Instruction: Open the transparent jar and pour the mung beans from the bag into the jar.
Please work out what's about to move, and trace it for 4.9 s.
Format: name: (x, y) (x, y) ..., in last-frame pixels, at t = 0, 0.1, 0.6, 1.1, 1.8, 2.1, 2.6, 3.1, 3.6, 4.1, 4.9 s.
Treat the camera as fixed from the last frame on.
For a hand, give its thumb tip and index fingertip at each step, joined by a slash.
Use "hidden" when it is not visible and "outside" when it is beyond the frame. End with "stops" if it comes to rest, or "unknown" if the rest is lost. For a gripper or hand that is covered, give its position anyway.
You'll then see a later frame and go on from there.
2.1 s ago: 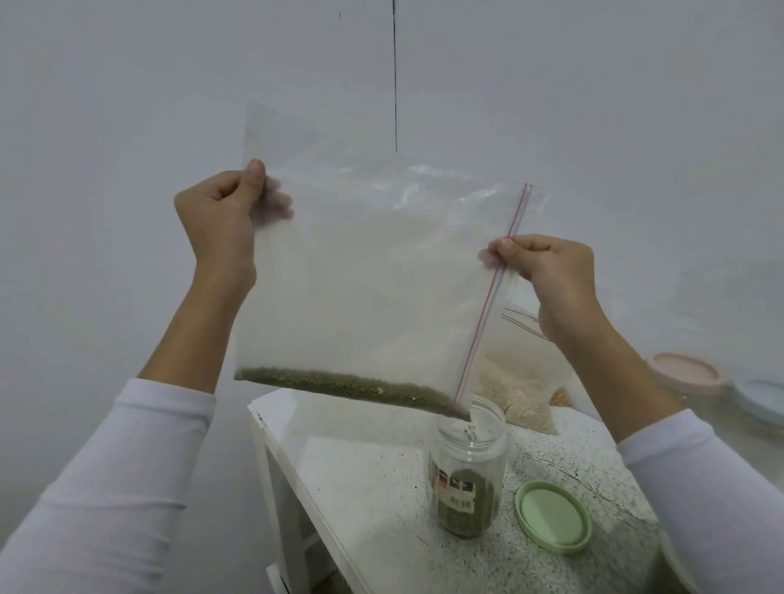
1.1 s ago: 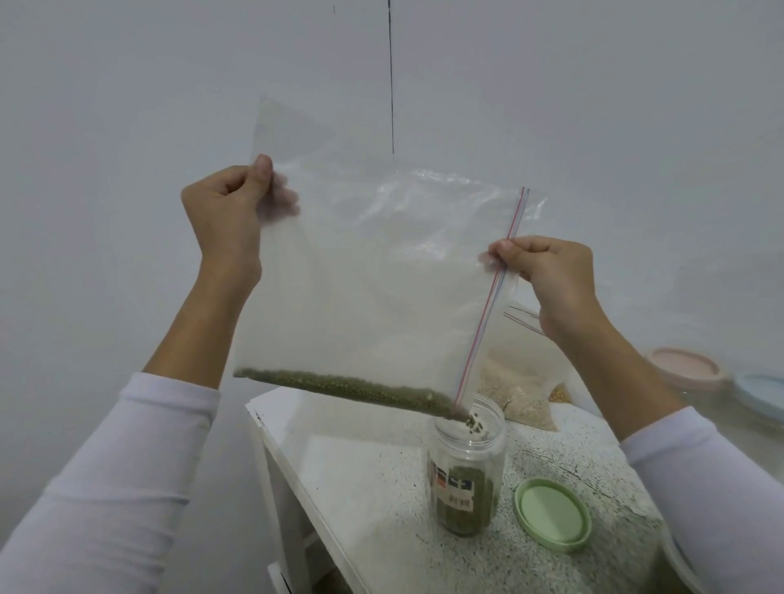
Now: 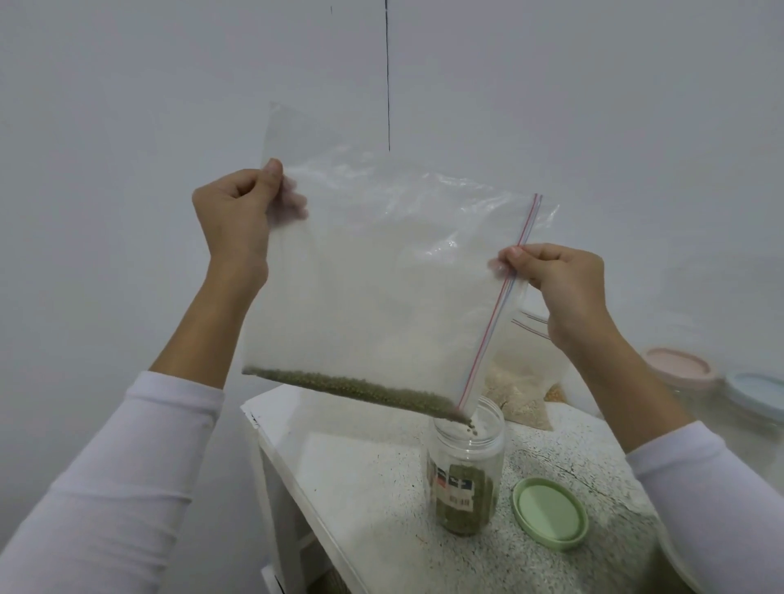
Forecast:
clear zip bag of mung beans: (386, 278) (386, 279) (395, 277) (402, 274) (410, 269) (407, 271) (412, 267) (408, 271) (422, 267) (426, 264) (434, 271)
left hand: (280, 162)/(293, 186) (282, 162)/(295, 186) (297, 162)/(309, 185) (313, 158)/(325, 183) (319, 154)/(330, 178) (321, 154)/(332, 178) (327, 152)/(336, 176) (329, 151)/(338, 176) (338, 150)/(347, 177) (341, 145)/(350, 176) (342, 155)/(353, 184)
right hand: (506, 252)/(503, 254) (507, 254)/(504, 255) (518, 259)/(515, 259) (526, 262)/(521, 262) (535, 263)/(530, 263) (533, 264)/(527, 265) (535, 261)/(530, 263) (530, 265)/(524, 265) (544, 266)/(539, 267) (543, 268)/(538, 270) (553, 274)/(548, 275)

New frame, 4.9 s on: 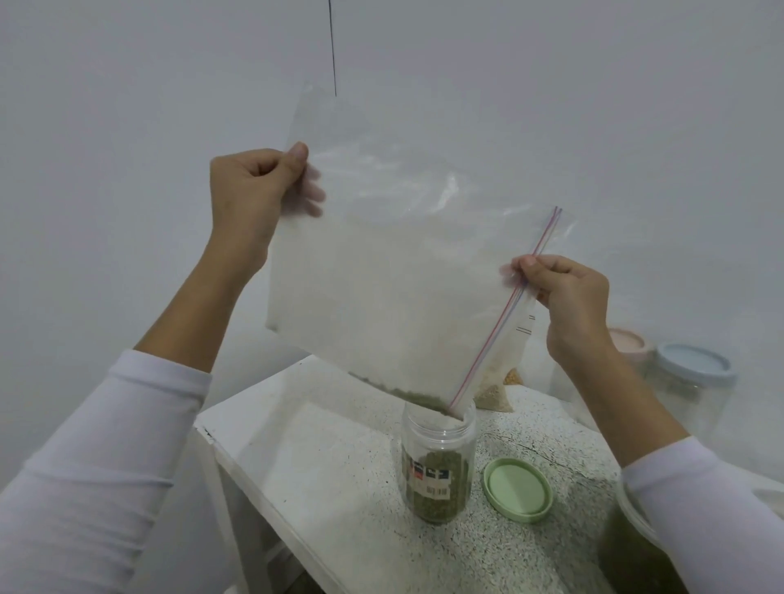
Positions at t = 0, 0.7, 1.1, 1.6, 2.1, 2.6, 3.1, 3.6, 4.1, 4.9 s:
clear zip bag of mung beans: (404, 263) (404, 265) (407, 272) (408, 271) (414, 272) (422, 270) (422, 272) (430, 274) (439, 277) (457, 278)
left hand: (304, 142)/(316, 174) (313, 141)/(324, 174) (308, 149)/(329, 183) (299, 309)/(304, 300) (308, 309)/(305, 313) (307, 299)/(308, 303) (312, 337)/(320, 335) (325, 327)/(341, 329) (375, 366)/(382, 366) (380, 345)/(386, 351)
right hand: (517, 262)/(513, 264) (520, 267)/(515, 270) (520, 270)/(514, 271) (523, 274)/(519, 273) (518, 276)/(513, 277) (524, 278)/(520, 279) (525, 282)/(519, 283) (529, 283)/(523, 284) (531, 285)/(524, 286) (544, 280)/(539, 280)

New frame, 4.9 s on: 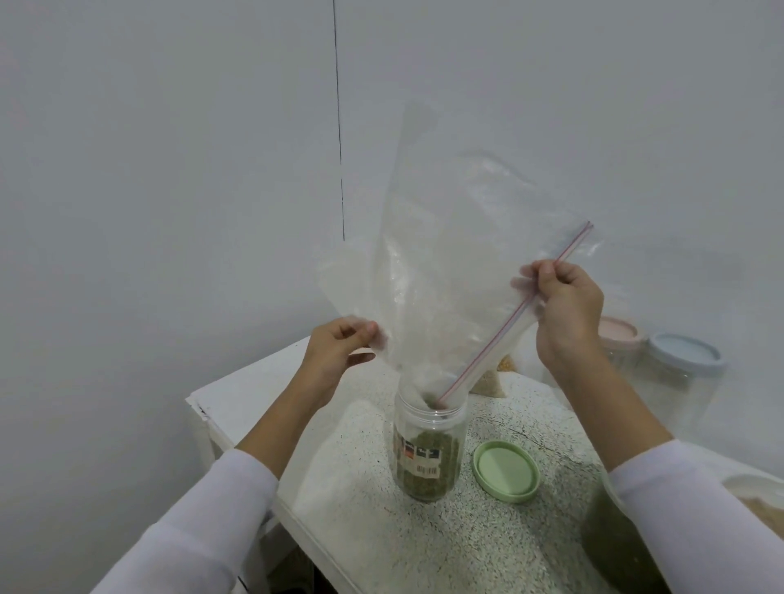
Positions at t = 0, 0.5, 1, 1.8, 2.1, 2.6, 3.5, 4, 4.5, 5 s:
clear zip bag of mung beans: (453, 261) (452, 270) (468, 264) (477, 252) (483, 260) (489, 306) (508, 257) outside outside outside
left hand: (375, 326)/(381, 332) (398, 363)/(389, 354) (418, 348)/(402, 332) (398, 327)/(388, 315) (394, 328)/(366, 301) (369, 321)/(374, 296) (356, 212)/(366, 251) (603, 340)/(595, 367) outside outside
right hand: (540, 264)/(535, 264) (530, 275)/(526, 273) (540, 273)/(536, 273) (569, 271)/(564, 269) (569, 288)/(589, 281) (588, 288)/(624, 261) (700, 185)/(727, 184) outside outside outside

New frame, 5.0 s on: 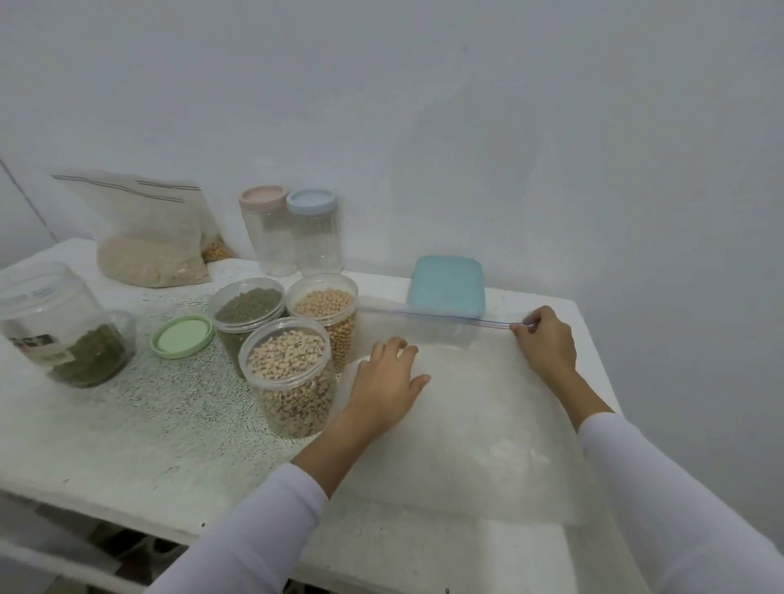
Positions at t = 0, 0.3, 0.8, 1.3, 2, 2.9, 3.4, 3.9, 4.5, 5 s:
clear zip bag of mung beans: (459, 416) (456, 424) (446, 417) (446, 391) stops
transparent jar with label: (64, 327) (64, 327) (64, 327) (64, 327) (64, 327) (64, 327) (64, 327) (58, 332) (51, 335) (50, 339)
green jar lid: (183, 337) (183, 337) (183, 337) (183, 337) (183, 337) (183, 337) (184, 340) (35, 256) (19, 283) (15, 287)
left hand: (425, 368)/(414, 343) (422, 379)/(408, 348) (430, 361)/(405, 332) (427, 360)/(404, 329) (431, 352)/(397, 323) (70, 233)/(71, 206) (20, 265)/(32, 259) outside/(38, 259) outside/(35, 268) (32, 331)/(46, 277)
right hand: (517, 322)/(527, 324) (532, 336)/(543, 324) (464, 356)/(485, 334) (458, 323)/(453, 294) (451, 340)/(445, 322) (152, 263)/(140, 250) (155, 369)/(161, 319) outside/(57, 238) (13, 298)/(25, 277) outside

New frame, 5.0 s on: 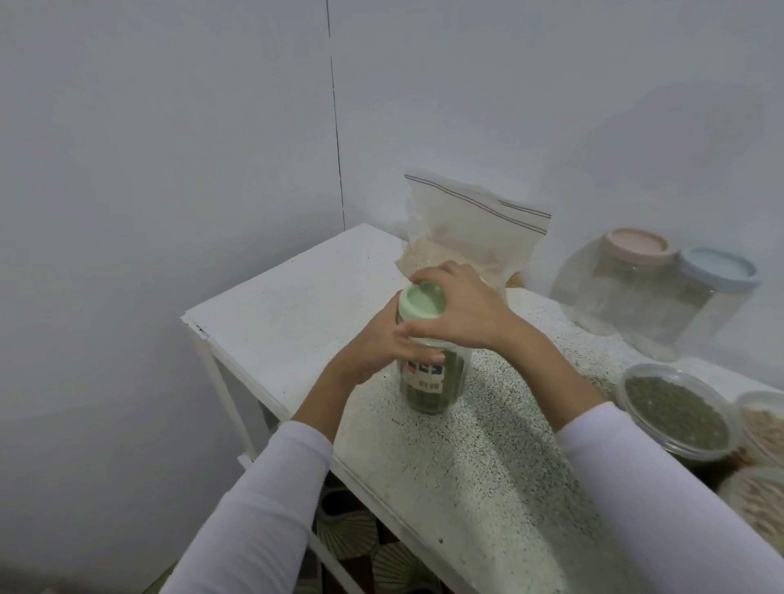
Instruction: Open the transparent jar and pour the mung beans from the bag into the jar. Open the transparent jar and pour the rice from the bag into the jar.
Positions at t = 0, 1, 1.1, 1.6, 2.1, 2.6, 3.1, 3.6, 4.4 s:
transparent jar with label: (434, 364) (433, 367) (434, 368) (457, 360) (597, 353) (620, 349) stops
green jar lid: (431, 306) (434, 313) (434, 312) (460, 308) (615, 304) (643, 307) stops
light blue jar lid: (719, 268) (719, 268) (719, 268) (719, 268) (719, 268) (719, 268) (735, 258) (770, 151) (481, 199)
empty transparent jar: (685, 317) (685, 317) (685, 317) (685, 317) (685, 317) (685, 317) (693, 313) (735, 231) (472, 257)
left hand: (448, 363)/(441, 296) (442, 368)/(438, 299) (441, 369)/(437, 299) (462, 367)/(455, 296) (625, 361)/(606, 286) (583, 299)/(582, 278) (531, 290)/(543, 289) (576, 249)/(584, 247) (501, 233)/(457, 166)
right hand: (395, 324)/(406, 271) (406, 333)/(398, 287) (403, 326)/(402, 282) (427, 312)/(429, 278) (585, 318)/(577, 274) (727, 272)/(732, 259) (713, 274)/(742, 266) (736, 184)/(772, 166) (466, 236)/(491, 209)

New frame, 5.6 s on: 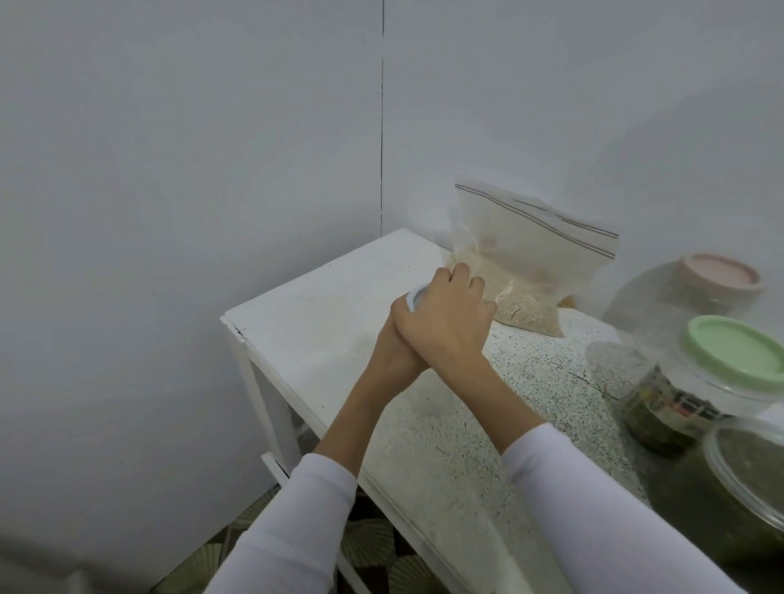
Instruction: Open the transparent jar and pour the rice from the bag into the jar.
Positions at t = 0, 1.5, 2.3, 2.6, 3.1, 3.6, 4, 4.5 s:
light blue jar lid: (431, 306) (434, 309) (503, 307) (498, 389) (503, 403) stops
clear zip bag of rice: (521, 263) (521, 263) (521, 263) (521, 263) (521, 263) (521, 263) (507, 268) (480, 256)
left hand: (449, 330)/(446, 302) (463, 354)/(442, 295) (458, 356)/(430, 297) (464, 358)/(434, 295) (442, 346)/(419, 290) (406, 240)/(418, 251) (422, 219)/(433, 229) (449, 180)/(457, 196)
right hand: (402, 291)/(437, 274) (388, 317)/(421, 278) (519, 298)/(499, 272) (518, 377)/(505, 367) (516, 366)/(513, 352) (545, 224)/(542, 214) (519, 212)/(513, 221) (459, 182)/(461, 183)

